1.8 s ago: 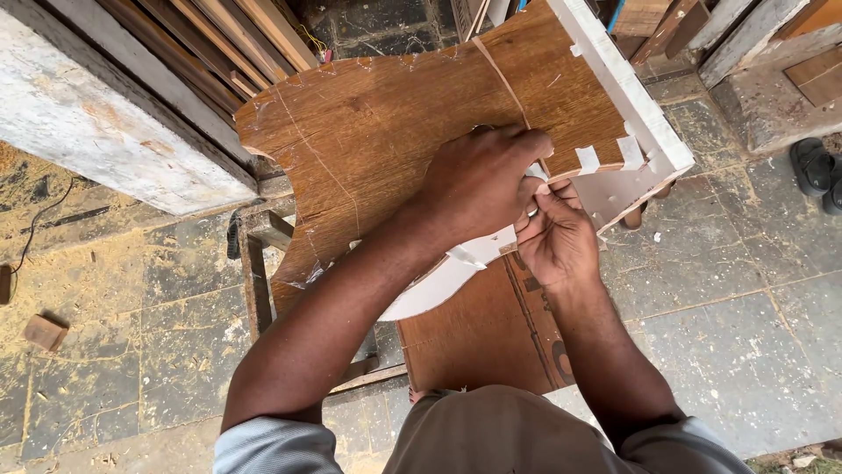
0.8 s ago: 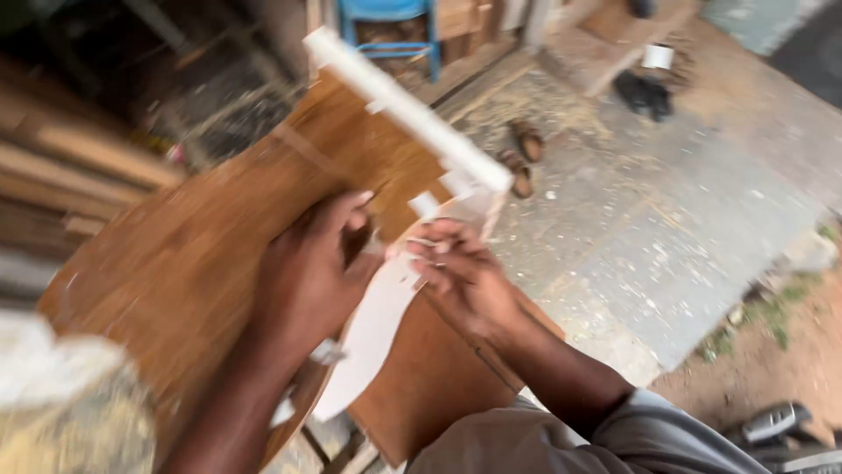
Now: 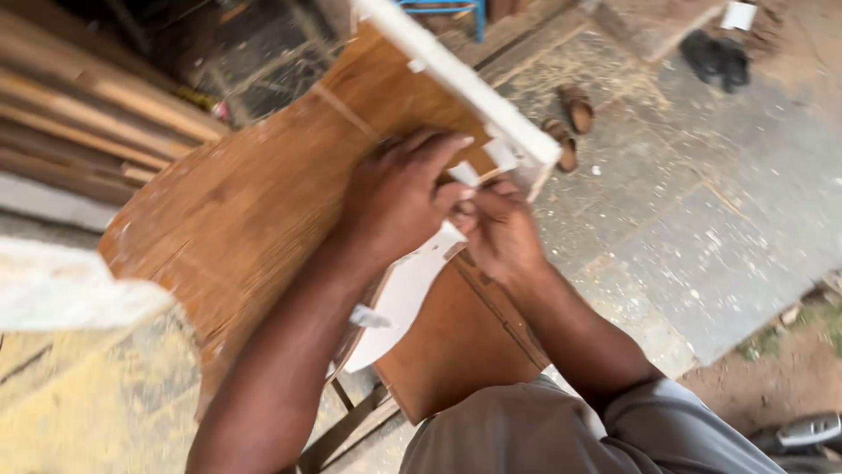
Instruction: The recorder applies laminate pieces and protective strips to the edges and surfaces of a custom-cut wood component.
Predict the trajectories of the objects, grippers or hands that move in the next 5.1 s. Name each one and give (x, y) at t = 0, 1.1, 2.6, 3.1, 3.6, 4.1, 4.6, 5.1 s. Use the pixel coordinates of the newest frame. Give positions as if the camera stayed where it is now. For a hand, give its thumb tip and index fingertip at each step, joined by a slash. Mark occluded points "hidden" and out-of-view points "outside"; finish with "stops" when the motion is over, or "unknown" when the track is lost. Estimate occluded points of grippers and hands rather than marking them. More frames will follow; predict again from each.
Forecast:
left hand: (461, 190)/(459, 140) (450, 166)/(448, 136) (451, 166)/(453, 139) (450, 163)/(454, 137) (449, 164)/(452, 138) (450, 164)/(455, 140) (449, 163)/(455, 137) (466, 172)/(458, 137)
right hand: (469, 193)/(469, 180) (492, 168)/(480, 145) (493, 159)/(482, 137) (490, 155)/(483, 140) (499, 155)/(492, 144) (503, 165)/(495, 147) (494, 158)/(489, 142) (516, 181)/(518, 172)

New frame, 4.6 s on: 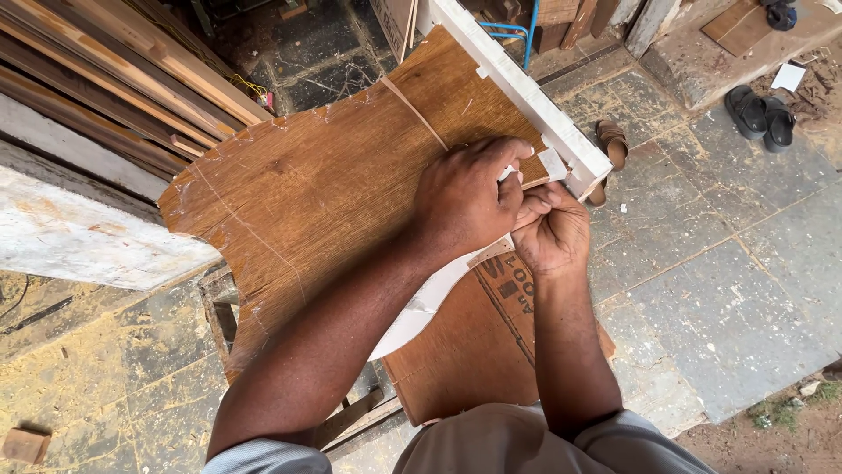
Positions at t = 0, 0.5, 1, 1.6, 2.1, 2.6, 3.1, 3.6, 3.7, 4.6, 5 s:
clear protective film with masking tape scraps: (309, 198) (309, 198) (309, 198) (309, 198) (309, 183) (340, 209) (261, 198) (211, 187) (199, 186) (78, 459) (231, 388)
white masking tape strip: (553, 165) (556, 167) (525, 138) (289, 97) (315, 123) (332, 139) (101, 161) hidden hidden hidden hidden
left hand: (511, 172)/(523, 148) (527, 183)/(525, 149) (521, 151)/(515, 149) (329, 84)/(330, 38) (454, 195)/(441, 165) (343, 150)/(351, 131) (147, 134)/(148, 140) outside outside unknown
right hand: (548, 178)/(545, 162) (571, 201)/(575, 193) (564, 214)/(581, 212) (496, 210)/(506, 195) (463, 188)/(474, 179) (459, 129)/(464, 121) (464, 127)/(472, 122) (461, 127)/(470, 119) (463, 127)/(474, 122) (202, 419)/(175, 282) outside/(244, 439)

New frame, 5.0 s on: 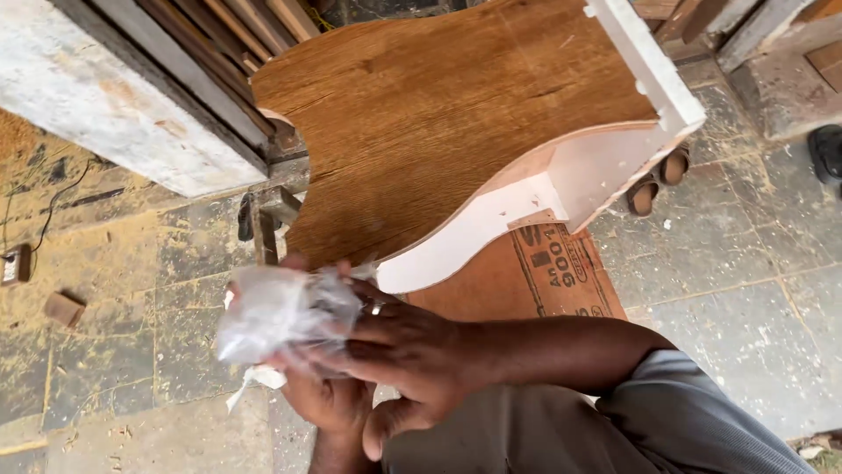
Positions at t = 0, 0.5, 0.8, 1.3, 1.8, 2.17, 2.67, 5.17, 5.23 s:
clear protective film with masking tape scraps: (289, 316) (467, 314) (467, 311) (511, 293) (593, 291) (651, 289) outside hidden hidden
left hand: (285, 354)/(296, 280) (403, 293)/(462, 252) (408, 278)/(485, 242) (491, 257)/(510, 250) (522, 239)/(588, 234) (575, 262)/(605, 276) (507, 284)/(506, 291) (612, 183)/(591, 191) (622, 183)/(611, 191)
right hand: (366, 449)/(314, 357) (467, 337)/(460, 302) (476, 353)/(460, 317) (495, 287)/(518, 264) (546, 316)/(542, 289) (664, 291)/(672, 287) outside unknown

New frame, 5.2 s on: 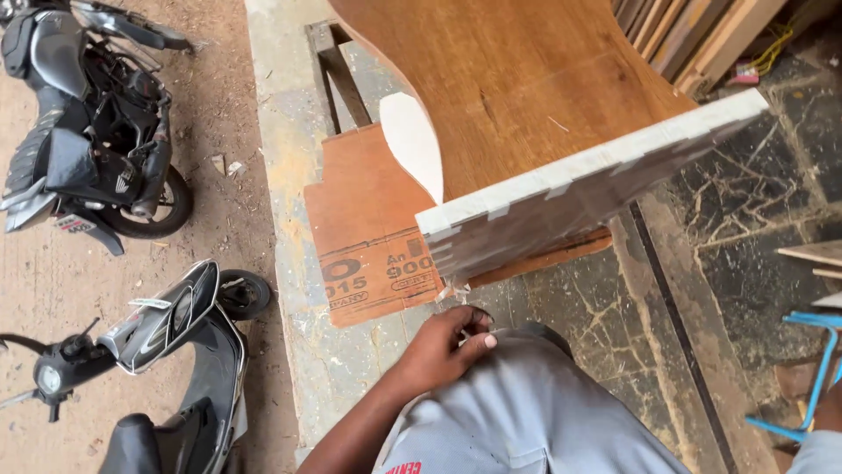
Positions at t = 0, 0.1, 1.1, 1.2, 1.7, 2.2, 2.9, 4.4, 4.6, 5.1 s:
left hand: (491, 342)/(486, 324) (481, 342)/(476, 334) (462, 200)/(457, 189) (464, 201)/(462, 189) (465, 208)/(476, 179) (467, 180)/(466, 160) (461, 208)/(472, 176) (403, 269)/(399, 251) (397, 258)/(402, 245) (401, 255)/(399, 221)

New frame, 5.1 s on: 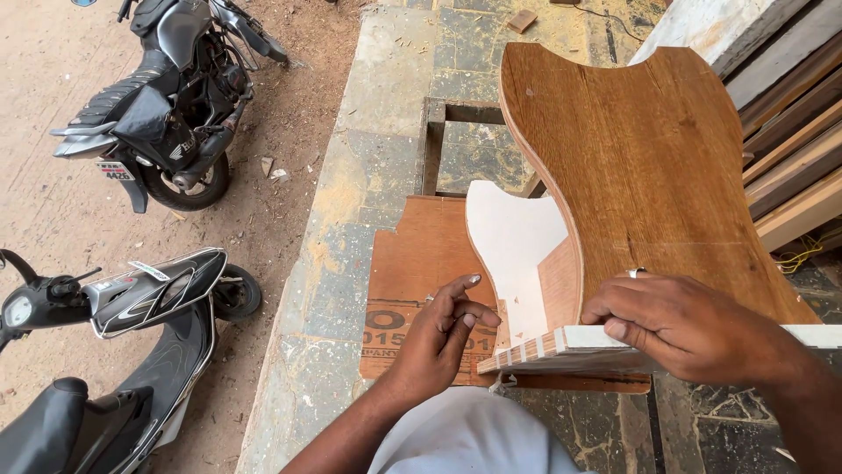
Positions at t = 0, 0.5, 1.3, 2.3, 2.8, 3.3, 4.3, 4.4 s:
clear plastic film piece with tape tabs: (579, 362) (579, 362) (579, 362) (638, 338) (603, 340) (606, 337) (621, 339) (625, 338)
left hand: (471, 315)/(477, 281) (459, 314)/(468, 284) (451, 319)/(462, 290) (622, 359)/(630, 348) (597, 378)/(607, 364) (596, 373)/(609, 359) (596, 378)/(617, 358) (598, 377)/(617, 358)
right hand: (607, 326)/(587, 323) (605, 321)/(588, 318) (610, 301)/(607, 295) (676, 285)/(665, 279) (652, 298)/(642, 297) (643, 300)/(627, 296) (669, 286)/(656, 279) (664, 286)/(650, 275)

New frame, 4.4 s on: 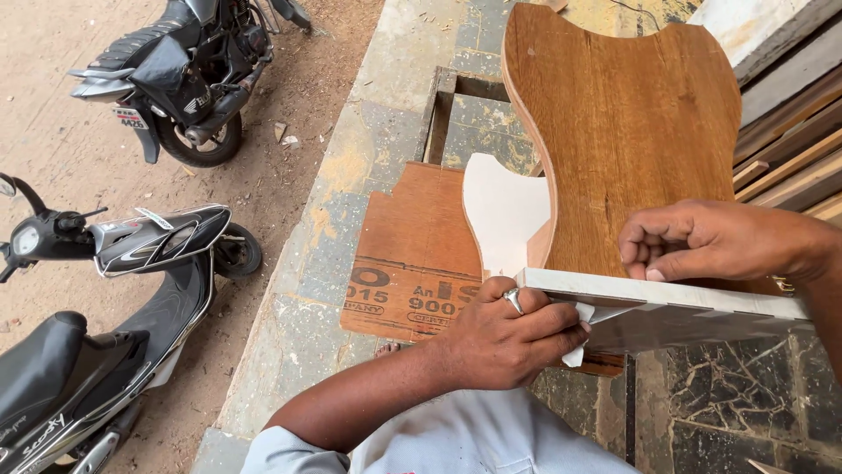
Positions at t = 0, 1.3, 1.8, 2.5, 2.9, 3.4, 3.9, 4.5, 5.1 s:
clear plastic film piece with tape tabs: (599, 323) (605, 317) (601, 309) (582, 330) (564, 336) (558, 347) (542, 348) (533, 348) (559, 407)
left hand: (563, 353)/(582, 336) (567, 339)/(586, 327) (542, 337)/(573, 322) (517, 377)/(551, 366) (556, 394)/(552, 382) (525, 384)/(550, 380) (533, 408)/(532, 400) (501, 422)/(498, 413) (506, 409)/(509, 394)
right hand: (643, 276)/(632, 265) (643, 271)/(632, 256) (722, 303)/(732, 295) (632, 369)/(644, 365) (605, 345)/(603, 330) (580, 402)/(575, 388) (548, 426)/(554, 372) (503, 418)/(521, 366) (590, 458)/(590, 449)

